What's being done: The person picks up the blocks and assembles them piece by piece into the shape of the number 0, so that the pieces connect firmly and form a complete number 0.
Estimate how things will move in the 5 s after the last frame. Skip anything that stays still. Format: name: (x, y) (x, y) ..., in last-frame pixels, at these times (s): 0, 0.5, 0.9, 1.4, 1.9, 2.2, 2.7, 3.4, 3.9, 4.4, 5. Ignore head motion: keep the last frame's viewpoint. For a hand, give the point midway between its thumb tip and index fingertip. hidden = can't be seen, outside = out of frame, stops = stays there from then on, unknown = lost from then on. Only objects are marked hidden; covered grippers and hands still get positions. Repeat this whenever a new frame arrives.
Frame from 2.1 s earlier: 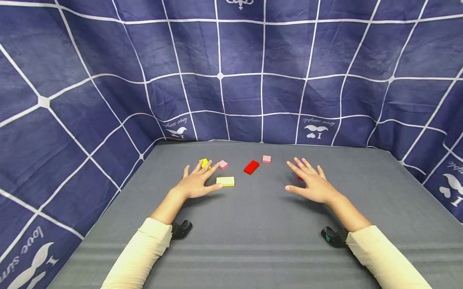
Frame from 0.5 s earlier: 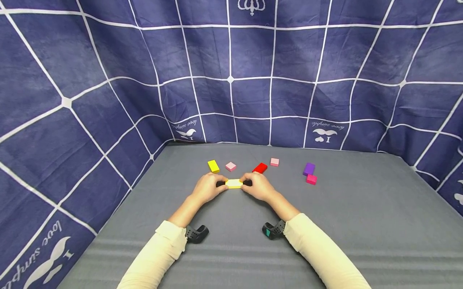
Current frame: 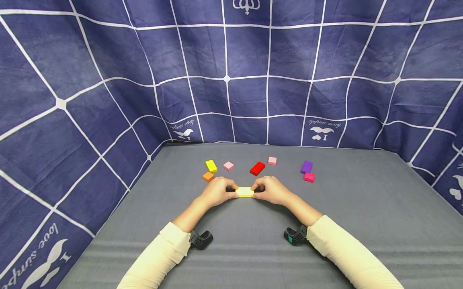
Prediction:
pale yellow rectangular block: (245, 192) (259, 205) (264, 210) stops
magenta square block: (310, 177) (310, 177) (310, 177) (310, 177) (310, 177) (309, 177) (309, 176) (306, 178) (301, 184) (293, 190) (285, 197)
left hand: (235, 195) (249, 209) (254, 215) stops
right hand: (250, 196) (266, 210) (273, 218) (275, 219) (280, 207) (297, 190) (308, 178) (308, 180) (302, 187) (293, 194) (285, 202)

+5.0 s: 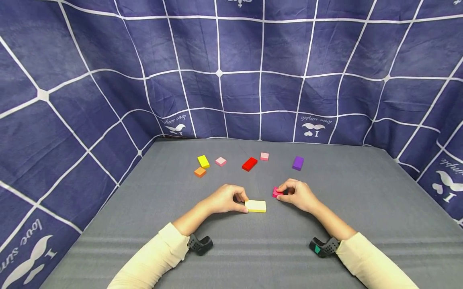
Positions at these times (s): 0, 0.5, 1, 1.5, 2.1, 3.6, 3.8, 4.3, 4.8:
magenta square block: (277, 193) (273, 198) (271, 199) (271, 200) stops
orange square block: (200, 172) (200, 172) (200, 172) (200, 172) (200, 172) (201, 172) (206, 174) (221, 182) (234, 191)
left hand: (245, 210) (245, 210) (245, 210) (246, 211) (246, 211) (197, 174) (201, 176) (217, 185) (229, 195)
right hand: (277, 197) (272, 204) (269, 206) (268, 206) (260, 209) unknown

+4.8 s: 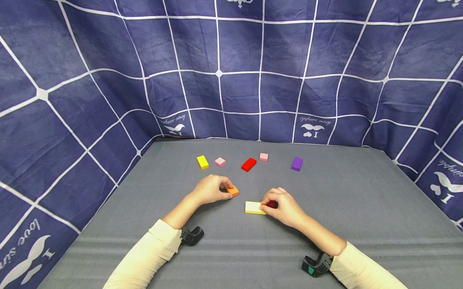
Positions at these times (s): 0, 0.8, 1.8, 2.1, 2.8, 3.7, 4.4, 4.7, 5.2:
orange square block: (233, 191) (239, 198) (240, 200) (240, 200) hidden hidden hidden hidden hidden
left hand: (229, 195) (235, 203) (235, 204) (240, 204) (245, 210) stops
right hand: (259, 210) (259, 210) (259, 210) (259, 210) (259, 210) (293, 167) stops

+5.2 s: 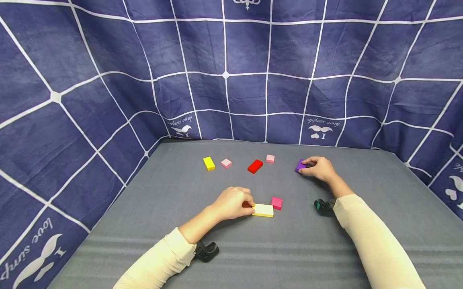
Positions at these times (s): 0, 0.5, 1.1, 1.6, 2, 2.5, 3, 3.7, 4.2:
purple rectangular block: (300, 166) (293, 171) (281, 182) (276, 189) stops
left hand: (252, 212) (252, 213) (252, 213) (252, 212) (252, 212) (252, 212) (252, 213) (252, 208) (220, 171)
right hand: (301, 169) (292, 174) (281, 186) (276, 193) (275, 193) (275, 193) (274, 202) stops

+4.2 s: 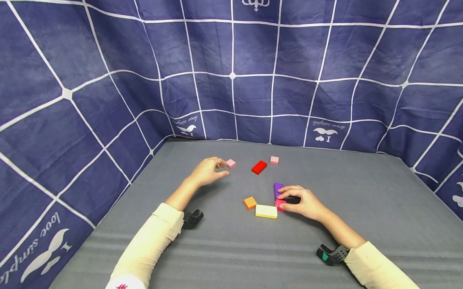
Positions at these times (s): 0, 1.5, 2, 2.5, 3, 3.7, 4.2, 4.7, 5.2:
bright yellow rectangular block: hidden (222, 164) (229, 172) (245, 182) (248, 187) stops
left hand: (225, 171) (219, 166) (226, 174) (242, 185) (246, 192) (246, 192) (245, 192) (245, 190) (250, 198)

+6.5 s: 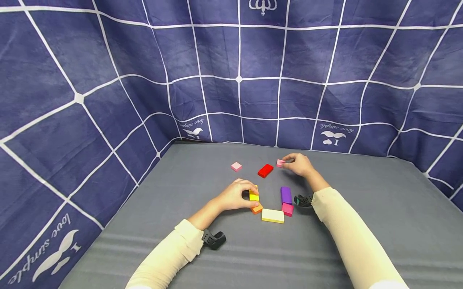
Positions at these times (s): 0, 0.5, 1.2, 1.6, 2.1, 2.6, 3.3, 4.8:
light pink square block: (281, 163) (280, 167) (279, 177) (280, 181) stops
left hand: (256, 202) (256, 202) (255, 202) (255, 202) (256, 201) (255, 202) (255, 201) (235, 164)
right hand: (283, 163) (278, 167) (278, 178) (278, 182) (278, 183) (280, 182) (284, 187) (285, 189)

